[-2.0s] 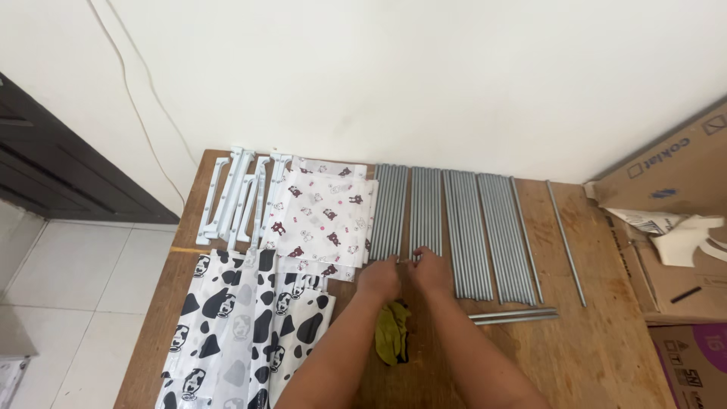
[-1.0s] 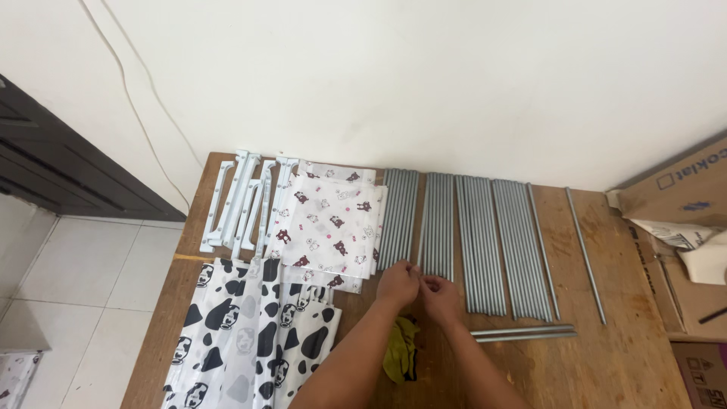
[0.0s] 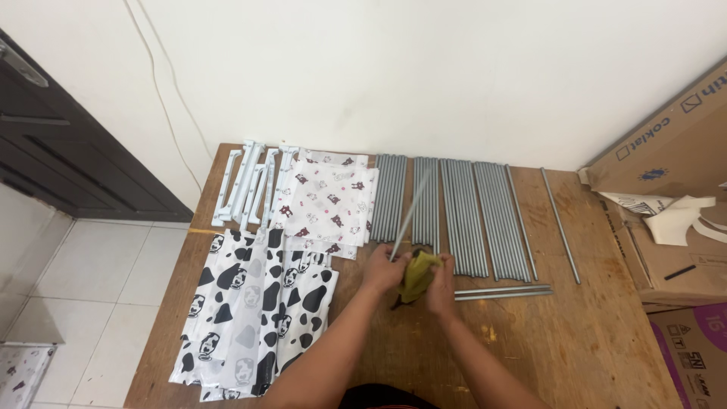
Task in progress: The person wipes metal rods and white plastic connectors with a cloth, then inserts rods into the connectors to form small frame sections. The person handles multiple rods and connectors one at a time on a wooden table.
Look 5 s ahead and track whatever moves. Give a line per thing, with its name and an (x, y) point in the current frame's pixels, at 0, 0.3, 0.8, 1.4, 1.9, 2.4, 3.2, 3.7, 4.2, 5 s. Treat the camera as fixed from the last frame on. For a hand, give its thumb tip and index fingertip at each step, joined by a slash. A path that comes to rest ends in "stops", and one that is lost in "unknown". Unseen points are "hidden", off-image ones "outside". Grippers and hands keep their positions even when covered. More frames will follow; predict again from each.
yellow-green and dark cloth: (417, 276) (434, 258) (426, 256) (435, 261) (468, 243) (462, 238) (468, 239) (477, 230) (464, 232) (476, 225)
gray metal rod: (409, 216) (434, 201) (398, 168) (452, 215) (451, 205) (475, 223) (490, 228) (469, 233) (477, 230) (485, 223)
left hand: (407, 259)/(397, 259) (428, 253)/(428, 249) (401, 218)/(404, 222) (430, 264)/(428, 259) (420, 232)/(417, 260) (442, 247)/(432, 277) (455, 240)/(445, 258) (447, 246)/(424, 250) (453, 245)/(438, 251) (457, 241)/(448, 267)
right hand: (440, 262)/(433, 258) (433, 243)/(443, 229) (436, 253)/(435, 271) (433, 237)/(435, 239) (517, 218)/(476, 204) (493, 212)/(465, 210) (517, 222)/(479, 226) (504, 214)/(487, 213) (488, 218)/(474, 222) (507, 215)/(485, 218)

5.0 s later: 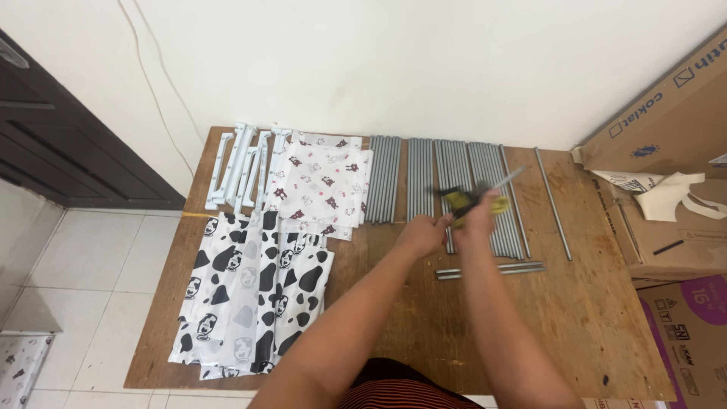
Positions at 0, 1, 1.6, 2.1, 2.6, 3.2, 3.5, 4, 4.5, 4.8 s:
yellow-green and dark cloth: (468, 201) (459, 206) (463, 199) (441, 203) (422, 242) (434, 261) (444, 229) (463, 198) (484, 198) (471, 208)
gray metal rod: (477, 198) (464, 207) (476, 200) (473, 184) (404, 190) (386, 168) (430, 169) (468, 204) (482, 203) (487, 211)
left hand: (449, 215)/(440, 242) (437, 223)/(422, 230) (434, 223)/(429, 244) (430, 210)/(433, 232) (410, 199)/(424, 203) (394, 168)/(402, 178) (421, 195)/(426, 200) (444, 227)/(455, 210) (432, 217)/(417, 242) (436, 214)/(423, 235)
right hand: (498, 190)/(477, 194) (495, 190)/(473, 187) (495, 178)/(479, 180) (466, 178)/(450, 183) (420, 204)/(412, 228) (419, 218)/(419, 242) (462, 199)/(434, 207) (500, 178)/(473, 179) (521, 178)/(502, 177) (510, 194)/(491, 193)

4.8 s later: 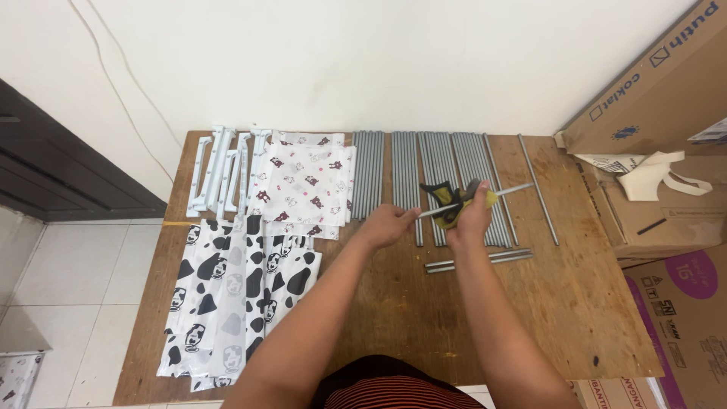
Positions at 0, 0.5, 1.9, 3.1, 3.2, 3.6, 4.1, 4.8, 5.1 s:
yellow-green and dark cloth: (452, 201) (472, 196) (476, 203) (385, 248) (383, 253) (374, 262) stops
gray metal rod: (469, 202) (446, 205) (454, 215) (392, 206) (387, 202) (411, 202) (463, 234) (475, 252) (472, 254)
left hand: (418, 209)/(408, 230) (405, 212)/(394, 232) (412, 225)/(404, 238) (368, 233)/(364, 243) (361, 228)/(357, 240) (380, 228)/(378, 230) (427, 241)/(425, 241) (447, 253)/(450, 249) (452, 256)/(447, 251)
right hand: (490, 184)/(472, 184) (509, 178)/(486, 178) (518, 187)/(494, 185) (385, 228)/(387, 239) (379, 233)/(388, 240) (405, 239)/(407, 241) (463, 250)/(465, 248) (516, 262)/(531, 238) (515, 260)/(519, 242)

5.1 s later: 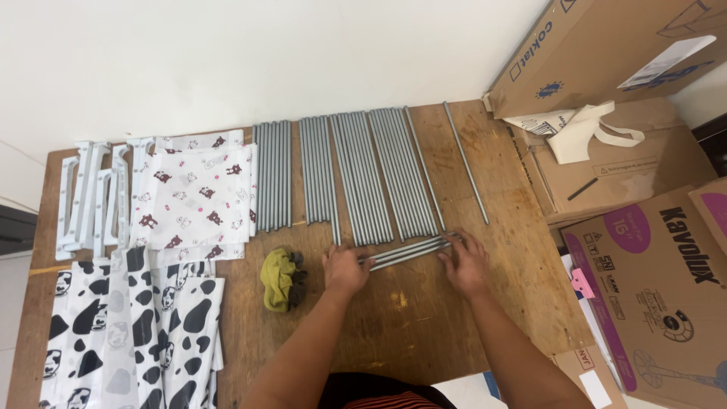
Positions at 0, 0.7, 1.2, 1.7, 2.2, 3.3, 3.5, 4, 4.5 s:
yellow-green and dark cloth: (282, 279) (282, 279) (282, 279) (282, 279) (282, 279) (282, 279) (286, 291) (306, 230) (323, 211)
gray metal rod: (303, 170) (303, 170) (303, 170) (303, 170) (304, 169) (282, 178) (282, 176) (288, 185) (346, 188)
left hand: (371, 263)/(368, 257) (343, 270)/(341, 268) (315, 277)/(313, 277) (288, 237)/(285, 227) (291, 221)/(288, 219) (285, 234)/(282, 237) (274, 237)/(272, 238) (253, 242)/(257, 244) (299, 231)/(305, 246)
right hand: (443, 256)/(446, 235) (427, 267)/(433, 256) (344, 274)/(350, 271) (303, 224)/(311, 219) (298, 219)/(313, 219) (282, 267)/(290, 256) (275, 294)/(280, 265) (318, 215)/(318, 217) (324, 169)/(319, 178)

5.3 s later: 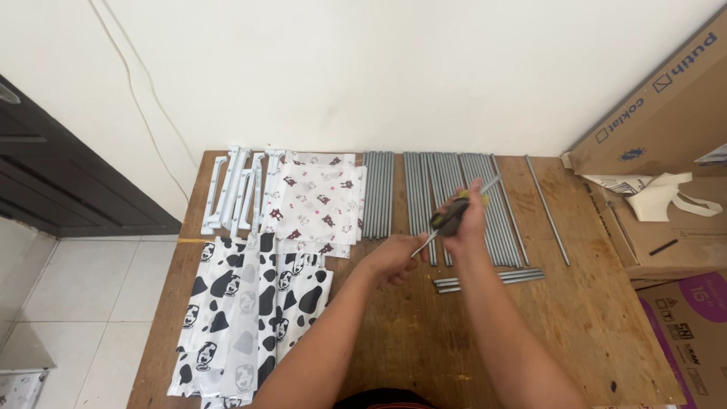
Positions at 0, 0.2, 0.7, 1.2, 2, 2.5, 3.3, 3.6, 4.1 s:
yellow-green and dark cloth: (453, 214) (436, 223) (475, 211) (467, 211) (429, 221) (444, 222) (417, 234) (431, 233) (417, 258)
gray metal rod: (452, 218) (450, 209) (453, 226) (444, 228) (444, 203) (445, 222) (431, 219) (429, 231) (403, 241)
left hand: (423, 233)/(420, 259) (423, 227)/(422, 252) (422, 233)/(414, 260) (420, 237)/(412, 262) (417, 226)/(411, 256) (420, 232)/(410, 259) (406, 237)/(406, 262) (390, 239)/(400, 247) (390, 211)/(394, 212)
right hand: (481, 180)/(460, 192) (457, 189)/(437, 202) (508, 183)/(488, 194) (493, 183)/(478, 195) (436, 187)/(426, 201) (459, 189)/(445, 204) (429, 202)/(416, 221) (435, 197)/(419, 219) (407, 226)/(400, 250)

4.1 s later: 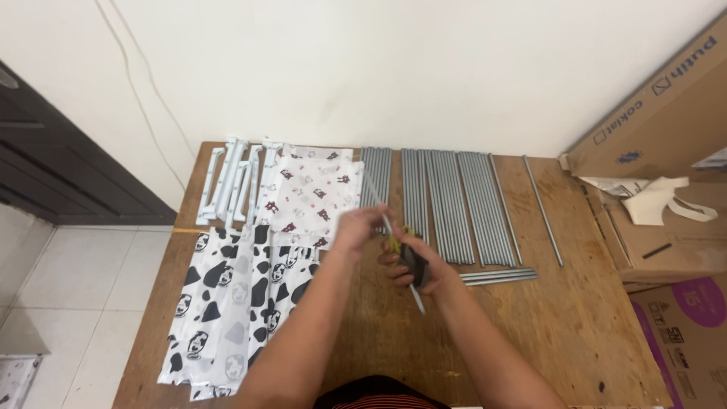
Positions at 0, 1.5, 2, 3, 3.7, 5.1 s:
yellow-green and dark cloth: (409, 259) (435, 220) (426, 228) (420, 225) (403, 255) (499, 211)
gray metal rod: (394, 242) (419, 222) (421, 224) (433, 210) (396, 228) (425, 215)
left hand: (382, 211)/(387, 213) (391, 239)/(400, 236) (394, 241)/(403, 236) (388, 234)/(387, 250) (384, 221)/(395, 236) (415, 228)/(419, 219)
right hand: (398, 226)/(391, 250) (452, 188)/(436, 197) (445, 191)/(431, 202) (438, 190)/(428, 206) (402, 212)/(393, 238) (533, 210)/(504, 194)

